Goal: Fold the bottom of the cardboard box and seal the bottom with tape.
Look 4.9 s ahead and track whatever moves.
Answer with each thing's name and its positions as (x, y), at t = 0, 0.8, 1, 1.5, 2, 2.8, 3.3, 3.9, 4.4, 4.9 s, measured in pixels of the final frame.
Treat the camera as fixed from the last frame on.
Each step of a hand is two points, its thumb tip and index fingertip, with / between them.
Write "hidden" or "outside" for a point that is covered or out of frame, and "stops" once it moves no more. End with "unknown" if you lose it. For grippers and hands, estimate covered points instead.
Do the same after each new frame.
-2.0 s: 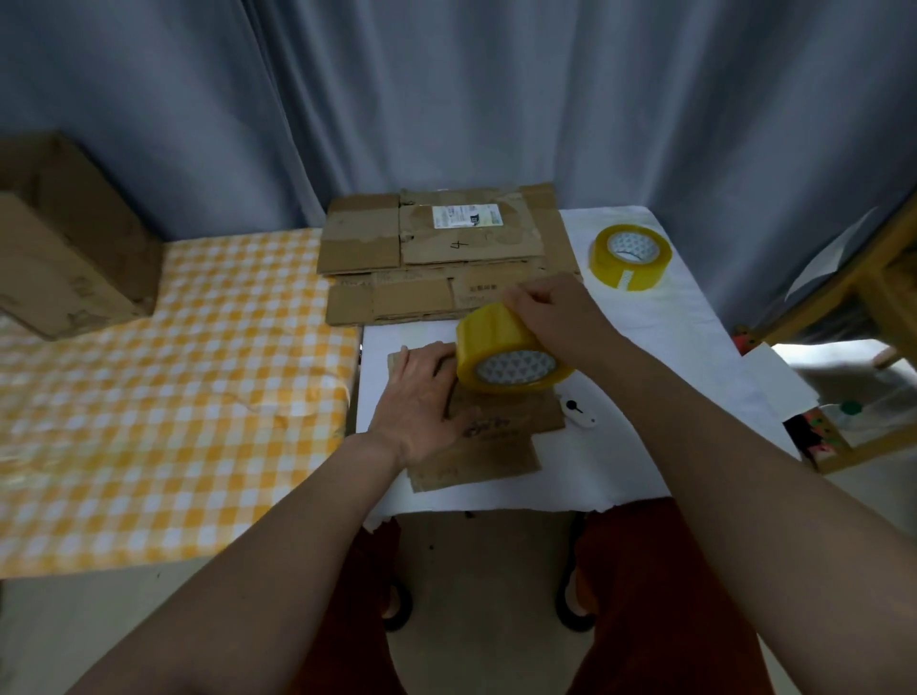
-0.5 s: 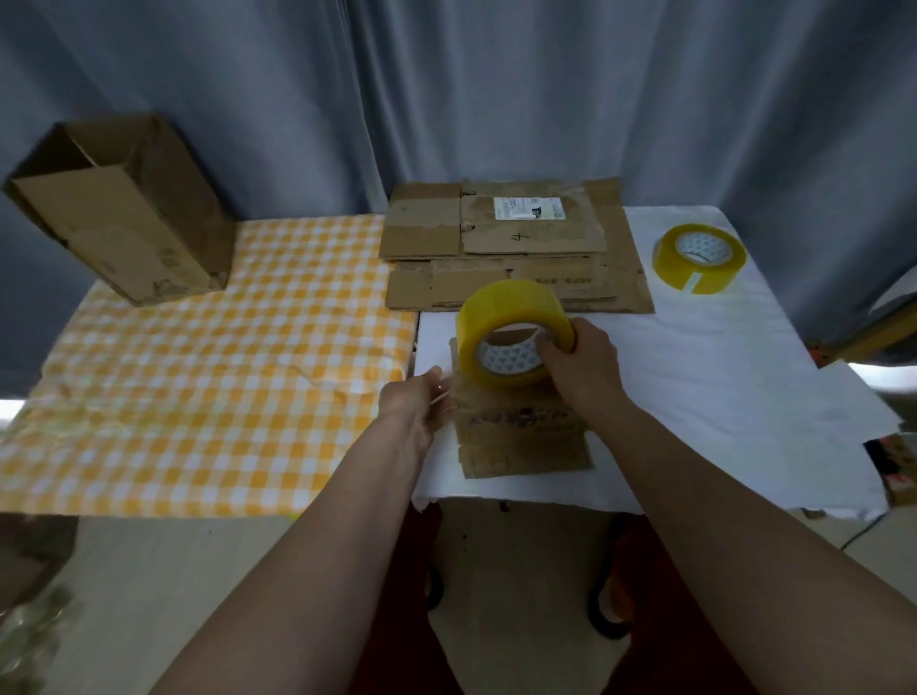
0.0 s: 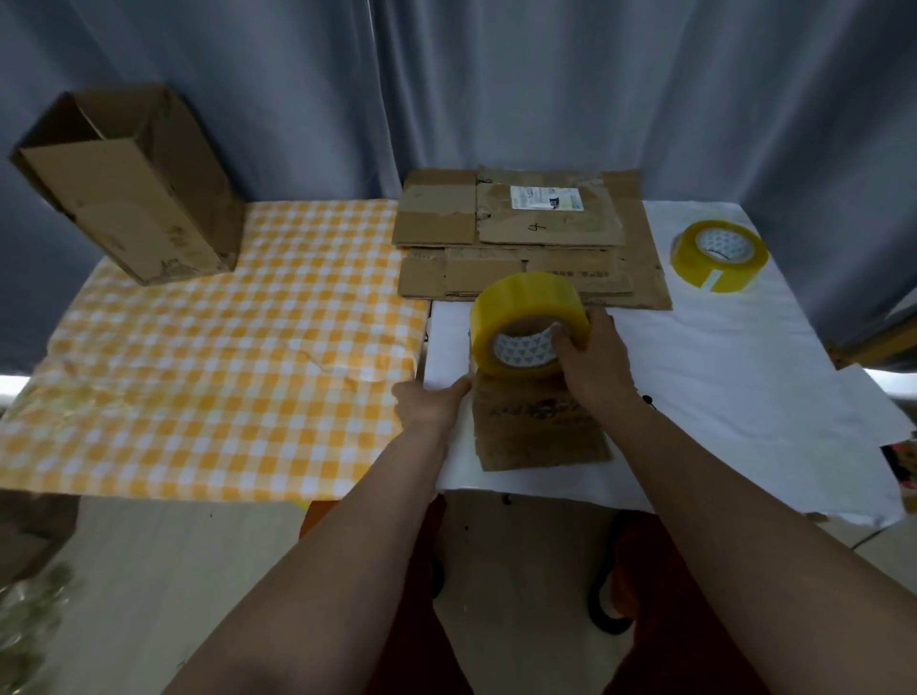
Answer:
small cardboard box: (536, 401) (538, 399) (538, 398) (544, 392) (541, 395) (553, 383) (553, 380) (554, 376) (522, 345) (511, 324)
yellow tape roll: (529, 327) (532, 327) (528, 328) (569, 323) (545, 315) (603, 310) (632, 301) (673, 334) (628, 372) (580, 406)
left hand: (473, 374)/(427, 384) (506, 406)/(488, 370) (500, 406)/(478, 393) (500, 414)/(480, 365) (530, 406)/(497, 317) (551, 403)/(518, 302) (555, 399)/(523, 311) (559, 398)/(524, 311) (572, 376)/(540, 304) (526, 371)/(554, 318)
right hand: (555, 322)/(569, 317) (554, 326)/(566, 327) (553, 333)/(566, 331) (604, 321)/(612, 318) (572, 314)/(580, 331) (631, 311)/(633, 299) (668, 298)/(666, 282) (716, 330)/(723, 300) (641, 397)/(661, 373) (589, 393)/(575, 393)

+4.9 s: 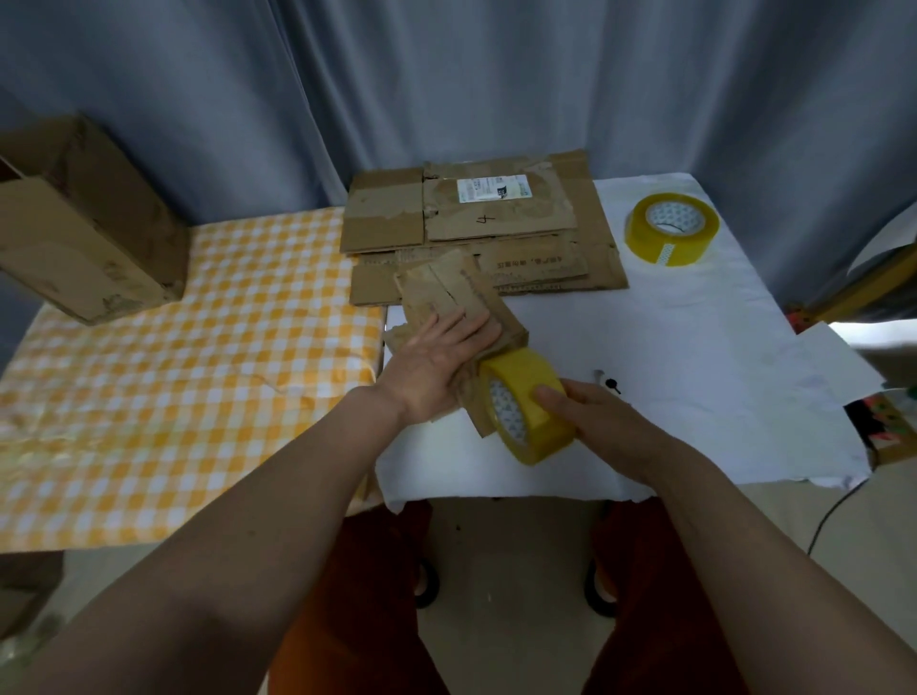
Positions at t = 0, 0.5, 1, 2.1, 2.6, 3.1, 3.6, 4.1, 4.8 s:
small cardboard box: (453, 327) (453, 329) (456, 328) (473, 322) (459, 314) stops
yellow tape roll: (524, 406) (523, 448) (521, 449) (520, 448) (516, 442) (516, 445) (500, 455) stops
small white box cutter: (610, 384) (610, 384) hidden (505, 379) (497, 339) (527, 376) (539, 398) (510, 384) (581, 395)
left hand: (474, 373)/(496, 316) (446, 372)/(455, 318) (491, 391)/(447, 350) (484, 402)/(452, 344) (470, 392)/(416, 326) (480, 396)/(459, 330) (484, 392)/(461, 326) (480, 396)/(459, 324) (471, 393)/(451, 322)
right hand: (532, 391)/(519, 392) (515, 413)/(511, 427) (594, 366)/(597, 377) (505, 375)/(498, 374) (495, 340)/(494, 332) (525, 377)/(525, 369) (544, 403)/(543, 396) (512, 384)/(512, 372) (576, 393)/(580, 385)

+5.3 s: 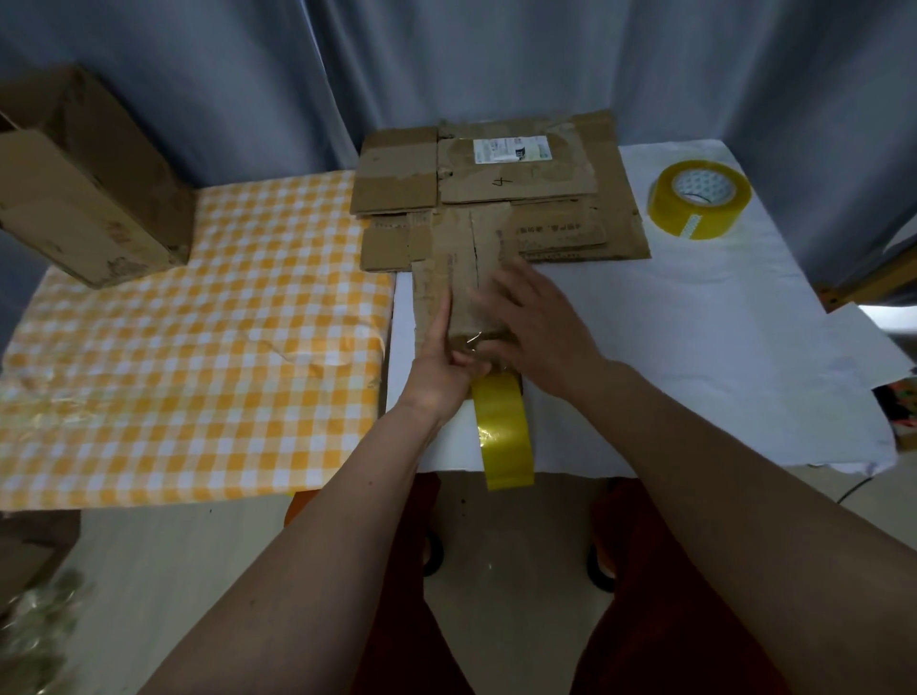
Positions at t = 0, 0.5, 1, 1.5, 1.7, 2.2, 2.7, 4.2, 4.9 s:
small cardboard box: (470, 284) (477, 289) (474, 293) (481, 287) (481, 287) (481, 287) (481, 287) (486, 305) (493, 331)
yellow tape roll: (503, 430) (506, 437) (508, 439) (510, 445) (512, 446) (513, 447) (513, 447) (713, 374) (713, 374)
left hand: (482, 367)/(444, 291) (485, 377)/(422, 307) (477, 384)/(424, 309) (478, 388)/(431, 308) (487, 389)/(435, 310) (488, 387)/(482, 378) (485, 389)/(481, 387) (447, 357)/(438, 285) (459, 379)/(467, 314)
right hand: (476, 341)/(475, 289) (504, 344)/(483, 282) (485, 325)/(479, 276) (469, 367)/(481, 383) (483, 381)/(494, 390) (487, 382)/(488, 393) (490, 383)/(491, 393) (523, 309)/(509, 275) (498, 368)/(511, 313)

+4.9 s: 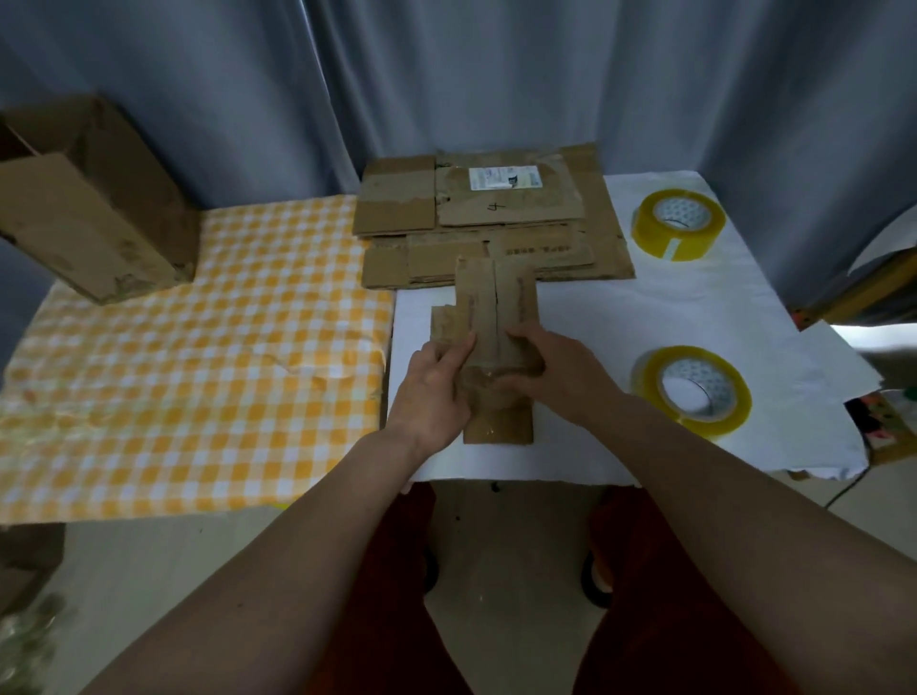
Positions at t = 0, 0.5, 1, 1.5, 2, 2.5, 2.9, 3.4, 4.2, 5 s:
small cardboard box: (493, 341) (497, 323) (496, 325) (500, 319) (506, 329) stops
yellow tape roll: (692, 391) (692, 391) (692, 391) (692, 391) (692, 393) (619, 386) (586, 395) (590, 358) (621, 359) (606, 363)
left hand: (461, 387)/(468, 326) (509, 367)/(463, 289) (528, 356)/(466, 288) (519, 366)/(463, 291) (557, 436)/(562, 360) (602, 400)/(570, 342) (534, 400)/(529, 403) (499, 392)/(497, 402) (450, 366)/(458, 386) (453, 371)/(457, 381)
right hand: (497, 376)/(509, 326) (498, 382)/(489, 353) (484, 289)/(483, 252) (525, 259)/(532, 247) (689, 429)/(679, 397) (633, 435)/(627, 384) (600, 440)/(590, 386) (620, 365)/(646, 330) (668, 366)/(684, 328) (655, 366)/(656, 333)

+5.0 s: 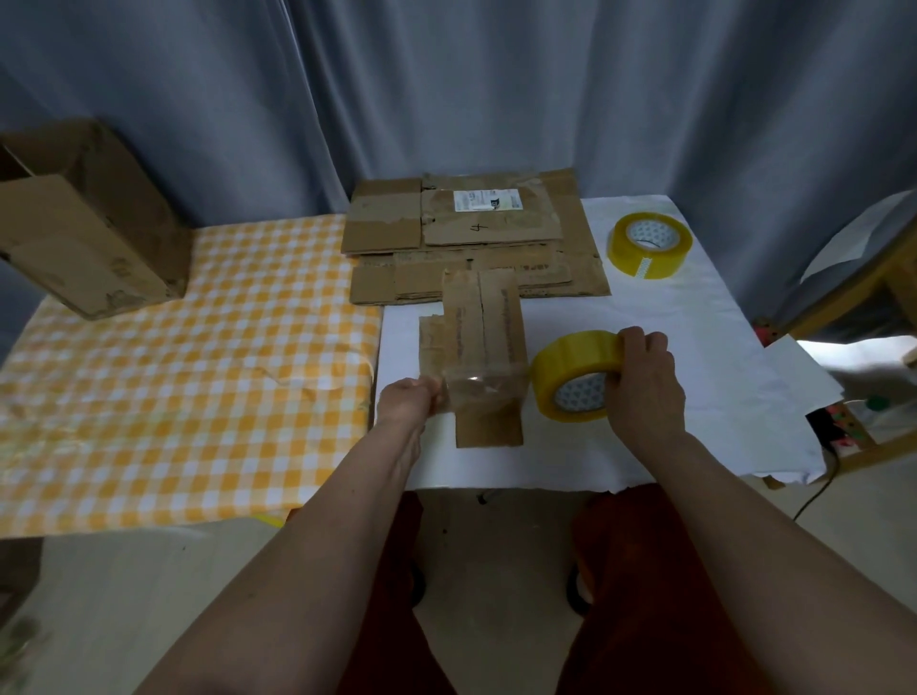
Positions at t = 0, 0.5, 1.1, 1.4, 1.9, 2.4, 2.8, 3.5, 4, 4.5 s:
small cardboard box: (481, 348) (476, 340) (504, 330) (530, 330) (518, 326) (532, 332) stops
yellow tape roll: (580, 375) (560, 389) (508, 423) (479, 413) (472, 421) (486, 418) (492, 418) (494, 421) (491, 427) (508, 447)
small white box cutter: (565, 390) (565, 390) (565, 390) (565, 390) (565, 390) hidden hidden (578, 405) (484, 325) (484, 328)
left hand: (435, 384)/(438, 394) (459, 348)/(451, 336) (504, 368)/(475, 282) (501, 373)/(513, 284) (478, 407)/(477, 411) (495, 389)/(459, 376) (500, 389)/(476, 376) (500, 389)/(480, 374) (496, 380)/(481, 378) (500, 394)/(499, 398)
right hand: (623, 378)/(625, 347) (591, 399)/(598, 363) (502, 466)/(518, 422) (469, 456)/(489, 435) (481, 418)/(487, 432) (490, 345)/(463, 322) (513, 334)/(508, 301) (597, 407)/(586, 407) (499, 317)/(489, 323) (502, 322)/(493, 327)

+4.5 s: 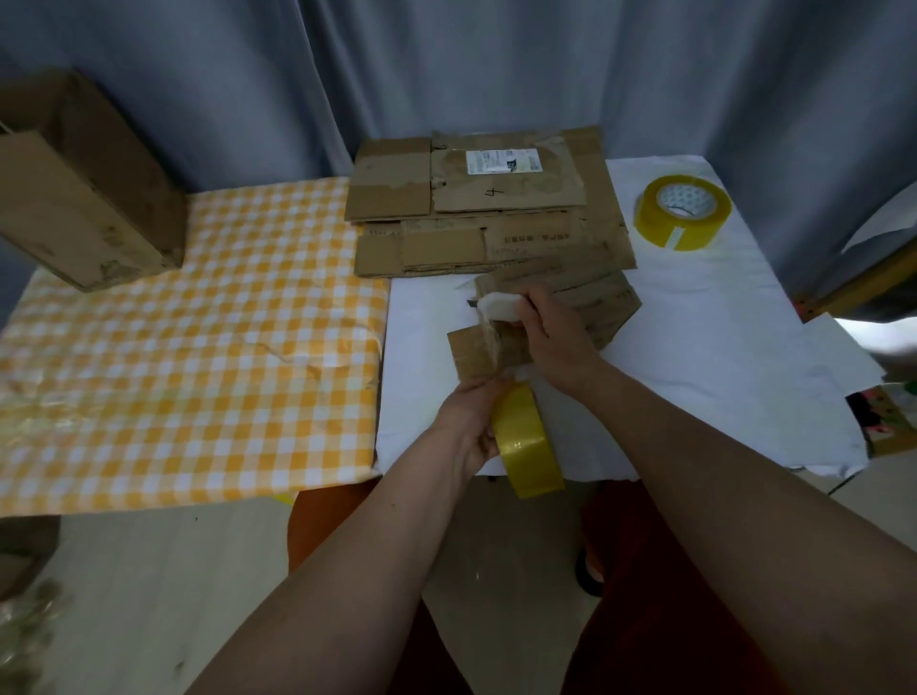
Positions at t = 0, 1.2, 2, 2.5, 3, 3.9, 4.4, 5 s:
yellow tape roll: (526, 438) (520, 434) (520, 436) (508, 443) (520, 466) (504, 470) (511, 479) (515, 463)
small white box cutter: (500, 305) (514, 357) (579, 359) hidden hidden hidden hidden hidden
left hand: (516, 378)/(515, 382) (514, 364)/(509, 383) (507, 381)/(507, 385) (505, 378)/(502, 385) (519, 405)/(517, 413) (498, 420)/(501, 411) (509, 429)/(504, 399) (496, 425)/(518, 429)
right hand: (521, 299)/(510, 305) (497, 355)/(499, 355) (562, 354)/(568, 352) (495, 342)/(481, 313) (507, 344)/(480, 311) (515, 366)/(525, 389) (502, 399)/(519, 415) (513, 390)/(519, 404)

